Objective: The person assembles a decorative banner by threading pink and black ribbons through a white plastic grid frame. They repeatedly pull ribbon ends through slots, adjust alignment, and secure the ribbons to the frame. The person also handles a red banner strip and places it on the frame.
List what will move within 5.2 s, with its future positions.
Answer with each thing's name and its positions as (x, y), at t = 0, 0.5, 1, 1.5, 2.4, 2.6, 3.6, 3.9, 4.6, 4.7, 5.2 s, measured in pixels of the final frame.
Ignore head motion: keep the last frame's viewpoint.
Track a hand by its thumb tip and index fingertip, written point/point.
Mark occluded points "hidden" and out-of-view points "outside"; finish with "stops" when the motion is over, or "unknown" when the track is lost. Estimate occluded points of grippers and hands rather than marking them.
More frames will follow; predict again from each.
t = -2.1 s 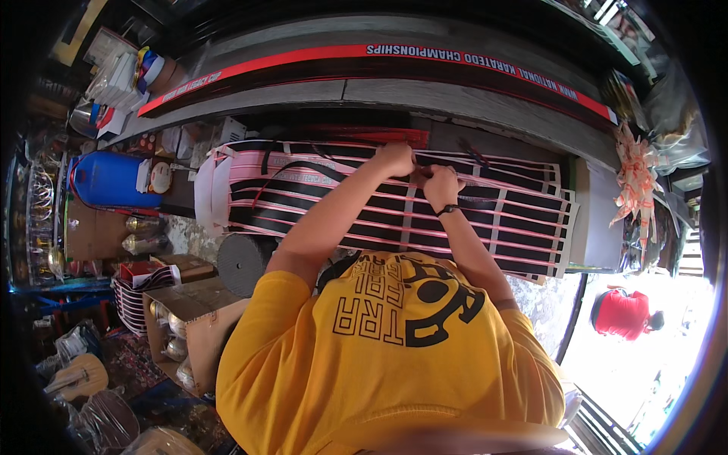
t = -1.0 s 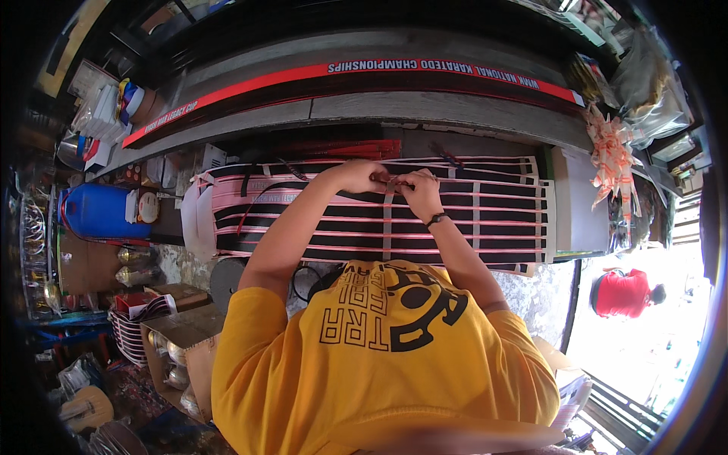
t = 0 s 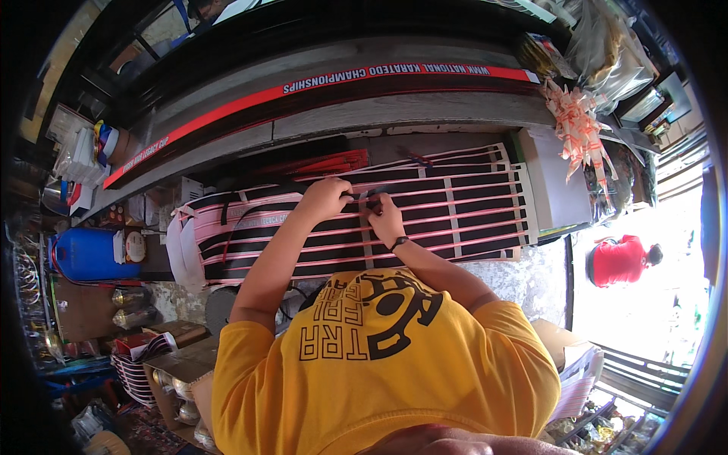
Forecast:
beige masking tape strip: (366, 234) (366, 234) (366, 234) (369, 241) (368, 228) (368, 226) (370, 231) (370, 232) (378, 225) stops
long black ribbon: (355, 192) (348, 178) (327, 166) (326, 177) stops
left hand: (351, 201)/(349, 193) (347, 184)/(351, 179) (335, 171)/(337, 162) (351, 216)/(349, 209) (354, 194)/(351, 194) (353, 194)/(351, 192) (358, 218)/(353, 215) (360, 220)/(354, 220) (357, 213)/(351, 219) (358, 215)/(354, 217) (361, 214)/(352, 222)
right hand: (364, 209)/(372, 200) (364, 205)/(366, 204) (364, 209)/(366, 208) (360, 210)/(365, 200) (367, 198)/(365, 194) (377, 211)/(376, 206) (385, 213)/(386, 207) (403, 223)/(402, 219) (415, 207)/(414, 203) (414, 209)/(413, 206) (422, 218)/(421, 215)

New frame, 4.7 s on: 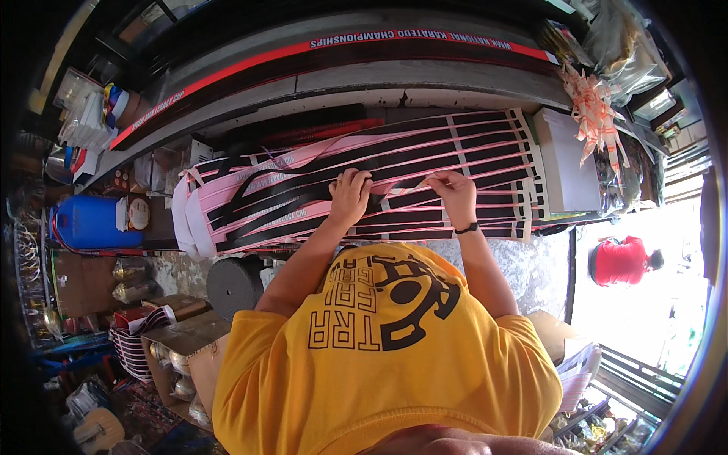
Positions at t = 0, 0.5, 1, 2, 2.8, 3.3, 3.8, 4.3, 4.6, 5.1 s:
beige masking tape strip: (392, 195) (395, 194) (397, 197) (408, 218) stops
right hand: (430, 179)/(429, 176) (437, 188)/(437, 186) (432, 192)/(432, 187) (452, 261)/(451, 257) (455, 161)/(455, 157) (596, 94)/(614, 75) (582, 90)/(588, 74) (593, 73)/(597, 77) (629, 75)/(623, 74) (417, 212)/(419, 199)

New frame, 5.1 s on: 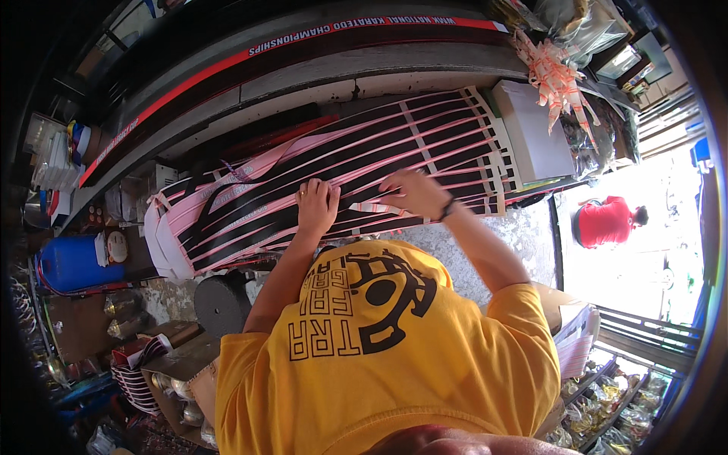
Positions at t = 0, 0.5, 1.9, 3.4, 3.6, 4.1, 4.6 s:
beige masking tape strip: (373, 208) (361, 214) (349, 223) hidden hidden hidden hidden
long black ribbon: (305, 136) (305, 136) (305, 136) (350, 133) (374, 125) (373, 117) (360, 108)
left hand: (339, 190)/(330, 190) (343, 202)/(335, 196) (303, 200)/(290, 171) (396, 107)/(392, 98) (389, 125)/(384, 115) (383, 122)/(381, 118) (385, 89)/(383, 83)
right hand: (382, 203)/(384, 189) (362, 214)/(373, 220) (392, 119)/(397, 107) (402, 117)/(403, 115) (403, 114)/(401, 114) (399, 131)/(409, 131) (397, 133)/(405, 121)

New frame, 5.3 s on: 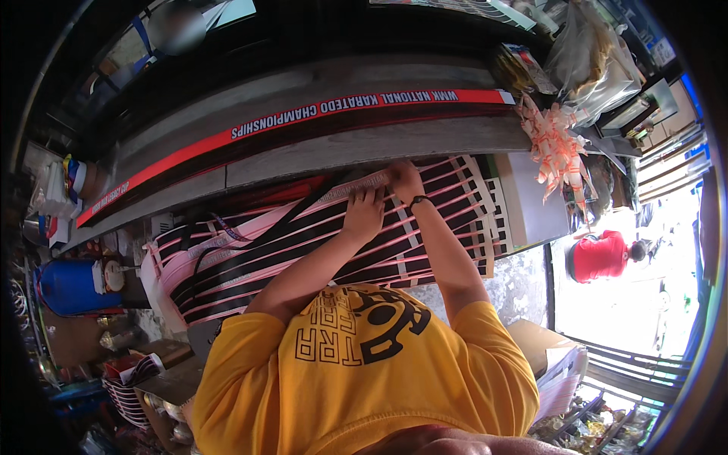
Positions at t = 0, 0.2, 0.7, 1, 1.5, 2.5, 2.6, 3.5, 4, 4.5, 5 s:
beige masking tape strip: (404, 220) (403, 214) (406, 214) (407, 211) (415, 214) (406, 216) (408, 216) (424, 230) (440, 240) (440, 245) (428, 248)
left hand: (383, 206)/(380, 186) (385, 204)/(382, 182) (385, 202)/(381, 180) (382, 202)/(381, 180) (381, 201)/(381, 177) (389, 233)/(385, 207) (389, 233)/(385, 208) (393, 232)/(391, 206) (389, 229)/(389, 203) (394, 241)/(398, 212) (368, 252)/(390, 237)
right hand: (390, 172)/(388, 169) (395, 173)/(395, 171) (409, 193)/(409, 189) (423, 203)/(424, 199) (446, 207)/(450, 206) (437, 220)/(440, 220) (442, 222)/(445, 223) (474, 238)/(477, 239) (486, 254)/(489, 255) (490, 261)/(492, 261) (474, 246)/(484, 241)

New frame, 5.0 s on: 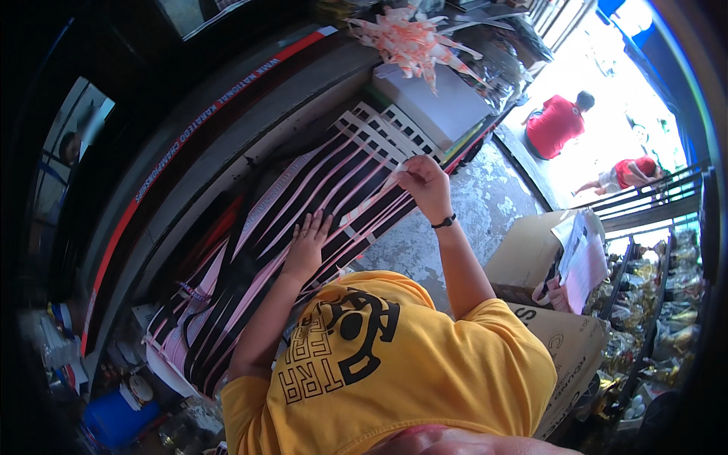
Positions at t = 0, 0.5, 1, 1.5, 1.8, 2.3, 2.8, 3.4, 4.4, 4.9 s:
beige masking tape strip: (366, 205) (363, 229) stops
long black ribbon: (242, 216) (242, 216) (249, 215) (292, 172) (317, 150) (319, 151) (293, 170) (256, 200) stops
left hand: (319, 240)/(329, 216) (336, 214)/(330, 193) (330, 131)/(328, 122) (334, 119)/(330, 117) (333, 121)/(329, 120) (336, 120)/(332, 119) (339, 119)/(334, 117) (344, 131)/(337, 127) (340, 126)/(339, 131) (346, 126)/(344, 131)
right hand: (400, 176)/(407, 167) (368, 122)/(369, 118) (346, 131)/(347, 123) (340, 126)/(351, 123) (340, 126)/(347, 124) (342, 125)/(346, 121) (346, 127)/(348, 122) (349, 126)/(348, 124) (354, 127)/(349, 125) (352, 123)/(348, 118)

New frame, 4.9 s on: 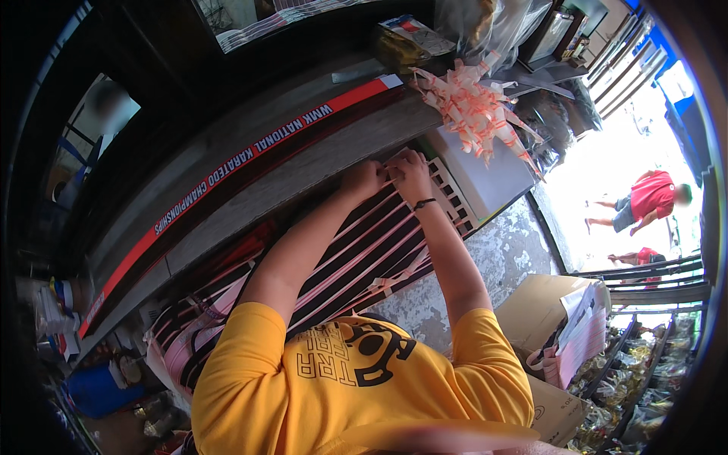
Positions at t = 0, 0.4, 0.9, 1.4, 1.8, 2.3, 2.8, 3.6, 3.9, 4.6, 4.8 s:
long black ribbon: (280, 232) (280, 233) (274, 244) (269, 255) (268, 253) hidden hidden hidden hidden (339, 172) (345, 174)
left hand: (386, 170)/(382, 174) (384, 167)/(381, 167) (393, 179)/(386, 173) (389, 173)/(385, 172) (390, 172)/(386, 172) (385, 175)/(381, 171) (372, 173)/(370, 172) (371, 163)/(368, 165) (370, 172)/(364, 173) (368, 159)/(365, 157) (376, 157)/(375, 151)
right hand: (393, 169)/(390, 164) (394, 170)/(396, 165) (393, 172)/(391, 169) (396, 171)/(394, 166) (396, 169)/(398, 169) (390, 177)/(391, 177) (386, 175)/(385, 175) (382, 182)/(382, 176) (380, 185)/(380, 181) (394, 188)/(395, 183) (391, 184)/(392, 183)

